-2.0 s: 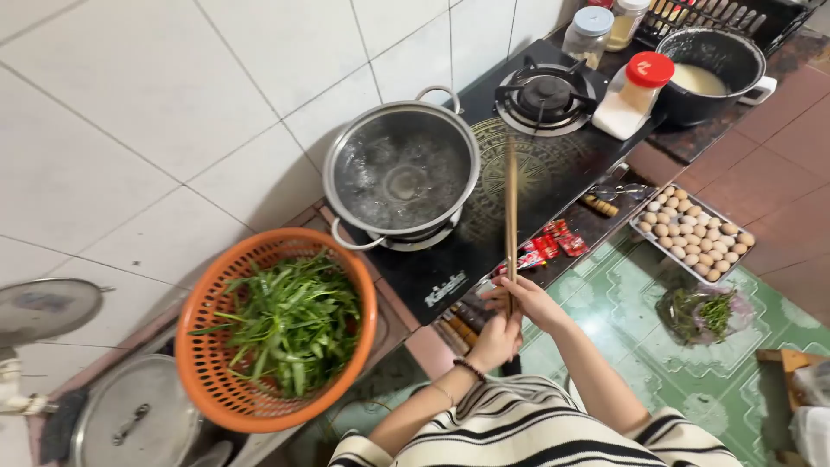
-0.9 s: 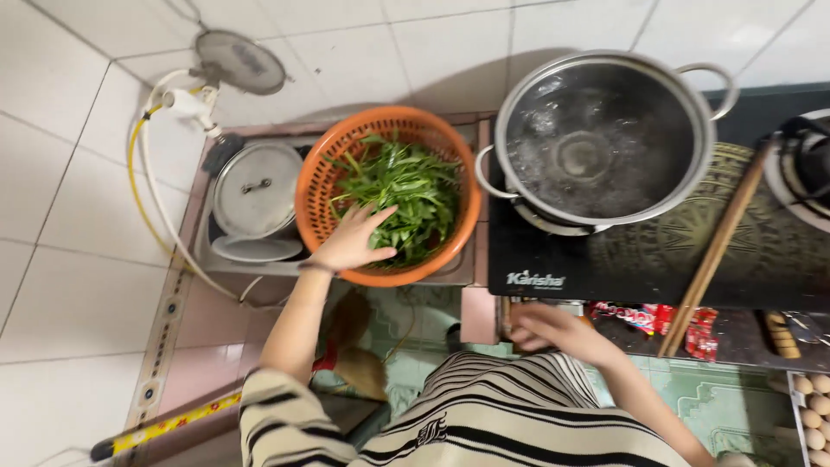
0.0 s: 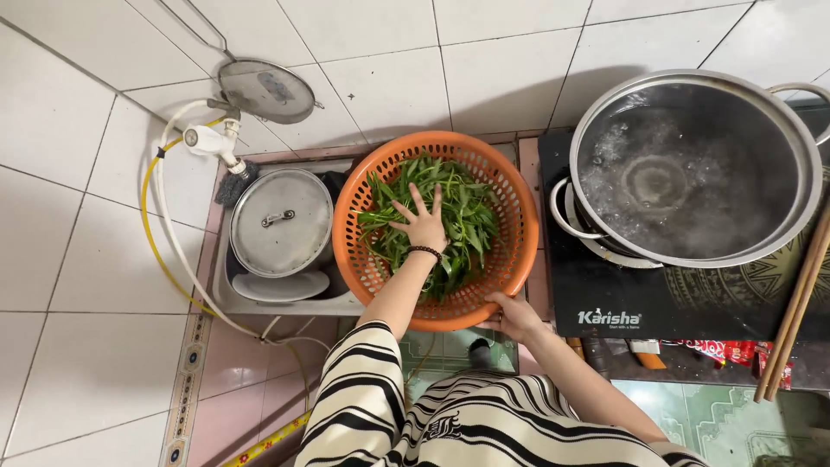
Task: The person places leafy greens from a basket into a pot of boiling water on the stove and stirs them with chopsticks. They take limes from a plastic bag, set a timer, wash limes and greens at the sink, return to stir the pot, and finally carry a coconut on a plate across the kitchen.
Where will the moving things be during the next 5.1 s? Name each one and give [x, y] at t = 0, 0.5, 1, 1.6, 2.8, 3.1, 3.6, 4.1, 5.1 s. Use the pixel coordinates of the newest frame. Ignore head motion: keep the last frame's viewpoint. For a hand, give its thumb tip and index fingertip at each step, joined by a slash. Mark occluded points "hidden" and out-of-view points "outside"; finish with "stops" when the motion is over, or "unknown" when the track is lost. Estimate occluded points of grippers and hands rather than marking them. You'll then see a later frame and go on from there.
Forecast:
bunch of leafy greens: [434, 221] [439, 225] [425, 207] [428, 180] [778, 99] [712, 136] [674, 181] [685, 162] [685, 162]
long wooden chopstick: [795, 296] [795, 296] [795, 296] [795, 296] [795, 296] [795, 296] [795, 296] [795, 296] outside
long wooden chopstick: [804, 298] [804, 298] [804, 298] [804, 298] [804, 298] [804, 298] [804, 298] [804, 298] outside
left hand: [440, 234]/[438, 184] [411, 210]/[422, 183] [375, 195]/[388, 166] [388, 169]/[377, 144] [749, 53]/outside [681, 105]/[744, 77] [679, 198]/[787, 150] [440, 199]/[444, 192] [741, 168]/[803, 135]
right hand: [489, 296]/[486, 294] [490, 291]/[486, 290] [493, 298]/[488, 293] [517, 314]/[511, 292] [718, 421]/[675, 393] [722, 426]/[681, 401] [725, 440]/[699, 411] [803, 375]/[753, 368] outside/[810, 445]

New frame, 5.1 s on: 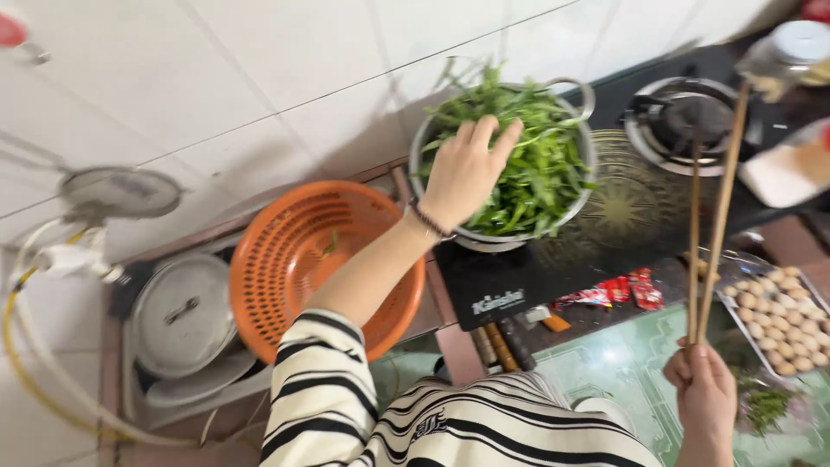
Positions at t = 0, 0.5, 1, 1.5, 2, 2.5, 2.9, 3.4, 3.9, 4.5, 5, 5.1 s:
bunch of leafy greens: [512, 162] [512, 162] [501, 172] [505, 174] [501, 180] [502, 190] [509, 186] [504, 181] [508, 173] [504, 171] [495, 168] [502, 174]
long wooden chopstick: [695, 233] [598, 181] [446, 187] [425, 174] [468, 150] [478, 146] [506, 157] [491, 144] [499, 171] [500, 192] [454, 211] [371, 229]
long wooden chopstick: [722, 218] [606, 183] [451, 191] [427, 180] [470, 156] [479, 153] [507, 163] [491, 151] [499, 179] [498, 200] [597, 185] [625, 181]
left hand: [500, 158]/[518, 124] [605, 212]/[625, 183] [472, 172]/[474, 162] [465, 167]/[459, 170] [498, 150]/[492, 148] [516, 134]/[505, 139] [533, 147]/[518, 156] [526, 138]/[508, 147] [537, 160]/[528, 178] [549, 179]/[529, 191] [525, 200]/[506, 211] [449, 196]/[443, 212]
right hand: [705, 347]/[684, 348] [585, 323]/[553, 306] [597, 320]/[575, 312] [620, 314]/[597, 306] [620, 318]/[600, 310] [633, 324]/[613, 316] [629, 323]/[609, 315] [632, 322]/[613, 314] [629, 324]/[610, 314] [637, 291]/[628, 267] [574, 187]/[594, 188] [620, 157]/[622, 157]

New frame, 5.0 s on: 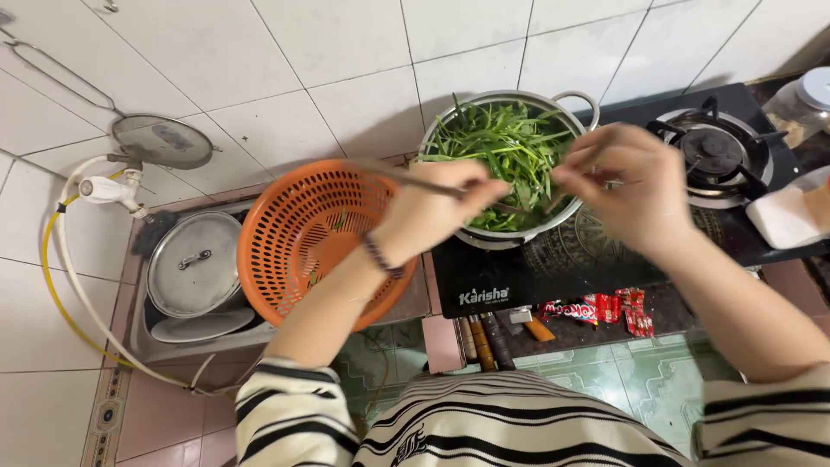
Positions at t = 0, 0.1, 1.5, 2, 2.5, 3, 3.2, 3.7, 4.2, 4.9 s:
bunch of leafy greens: [499, 162] [504, 168] [498, 173] [499, 168] [499, 163] [503, 151] [512, 147] [523, 157] [529, 162] [517, 170]
long wooden chopstick: [438, 189] [354, 189] [351, 164] [367, 249] [403, 269] [445, 273] [476, 268] [503, 277] [438, 289] [374, 242]
long wooden chopstick: [577, 185] [607, 187] [614, 148] [602, 207] [592, 226] [604, 221] [607, 221] [597, 241] [682, 292] [637, 237]
left hand: [503, 186]/[487, 196] [426, 167]/[422, 185] [377, 162]/[386, 176] [384, 227]/[399, 232] [416, 239]/[432, 248] [461, 237]/[466, 242] [489, 239]/[491, 240] [518, 252]/[518, 247] [458, 260]/[466, 250] [413, 206]/[424, 211]
right hand: [551, 181]/[571, 186] [601, 159]/[604, 160] [593, 140]/[625, 166] [579, 192]/[602, 209] [565, 208]/[584, 227] [571, 201]/[570, 220] [575, 197]/[566, 221] [562, 211]/[555, 234] [696, 281]/[684, 304] [615, 211]/[615, 210]

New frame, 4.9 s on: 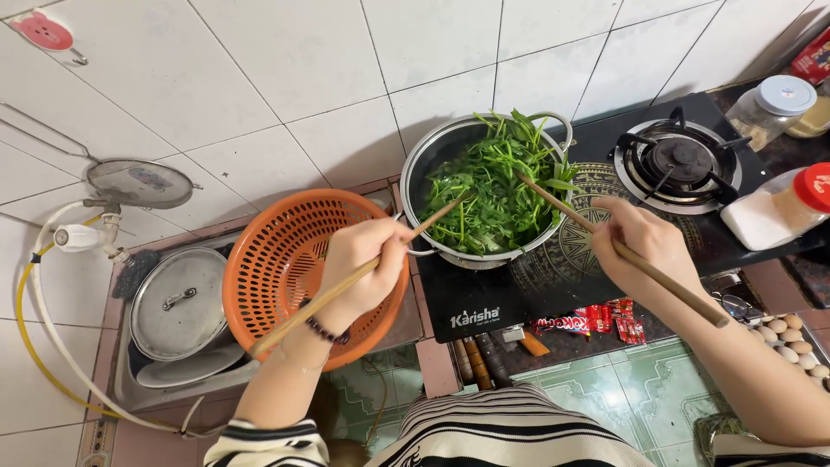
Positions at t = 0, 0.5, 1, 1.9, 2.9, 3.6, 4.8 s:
long wooden chopstick: [359, 274] [413, 228] [361, 196] [434, 179] [469, 155] [488, 176] [460, 267]
long wooden chopstick: [620, 248] [643, 258] [700, 278] [632, 251] [621, 272] [685, 333] [649, 284]
left hand: [396, 235]/[407, 239] [438, 212]/[430, 228] [450, 180]/[443, 196] [478, 166]/[465, 179] [507, 140]/[492, 157] [531, 170]/[518, 186] [492, 226]/[479, 238]
right hand: [596, 223]/[596, 222] [622, 233]/[609, 230] [675, 236]/[660, 233] [605, 216]/[601, 227] [599, 243]/[599, 247] [657, 283]/[636, 287] [624, 246]/[615, 253]

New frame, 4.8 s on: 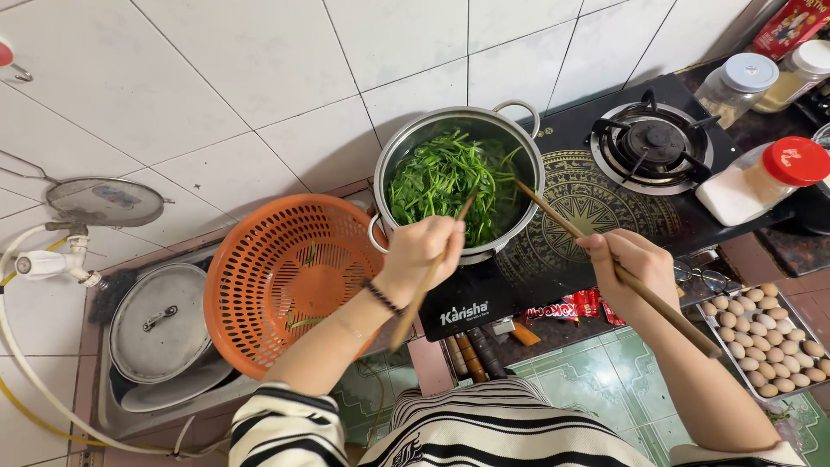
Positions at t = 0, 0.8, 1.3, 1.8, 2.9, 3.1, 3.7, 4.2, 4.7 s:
long wooden chopstick: [433, 269] [458, 262] [350, 265] [346, 262] [431, 270] [374, 276] [382, 248] [386, 248] [342, 270]
long wooden chopstick: [616, 269] [576, 251] [614, 267] [629, 281] [596, 251] [613, 243] [598, 203] [586, 255] [631, 270]
left hand: [461, 225]/[450, 238] [477, 218]/[468, 236] [385, 217]/[385, 231] [397, 216]/[397, 230] [451, 234]/[442, 249] [413, 234]/[416, 250] [413, 215]/[414, 235] [416, 212]/[409, 233] [378, 218]/[378, 230]
right hand: [590, 233]/[582, 240] [544, 243]/[552, 234] [574, 229]/[569, 231] [568, 244]/[574, 244] [555, 220]/[565, 229] [567, 216]/[570, 226] [562, 182]/[560, 191] [538, 226]/[552, 239] [576, 235]/[577, 239]

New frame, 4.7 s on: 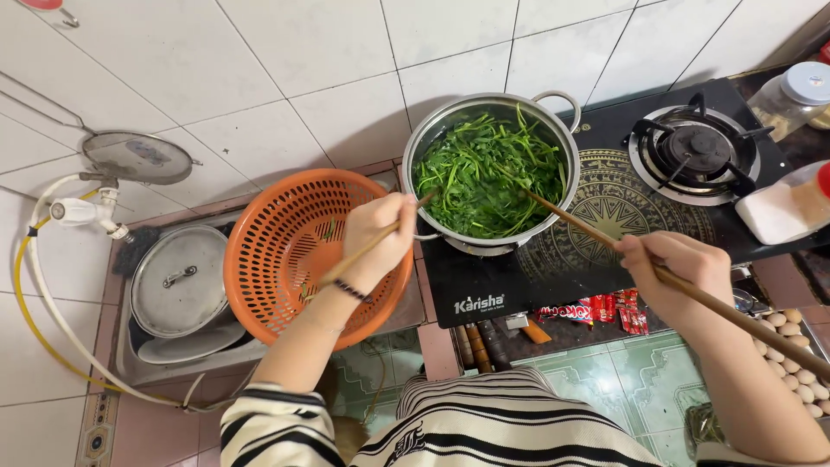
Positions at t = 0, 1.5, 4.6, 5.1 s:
bunch of leafy greens: [490, 175] [500, 173] [502, 168] [513, 180]
long wooden chopstick: [370, 245] [413, 164] [384, 227] [422, 216]
long wooden chopstick: [674, 282] [657, 286] [406, 202] [421, 209]
left hand: [413, 196]/[411, 208] [439, 142]/[427, 160] [453, 196]/[451, 193] [476, 197]/[464, 208]

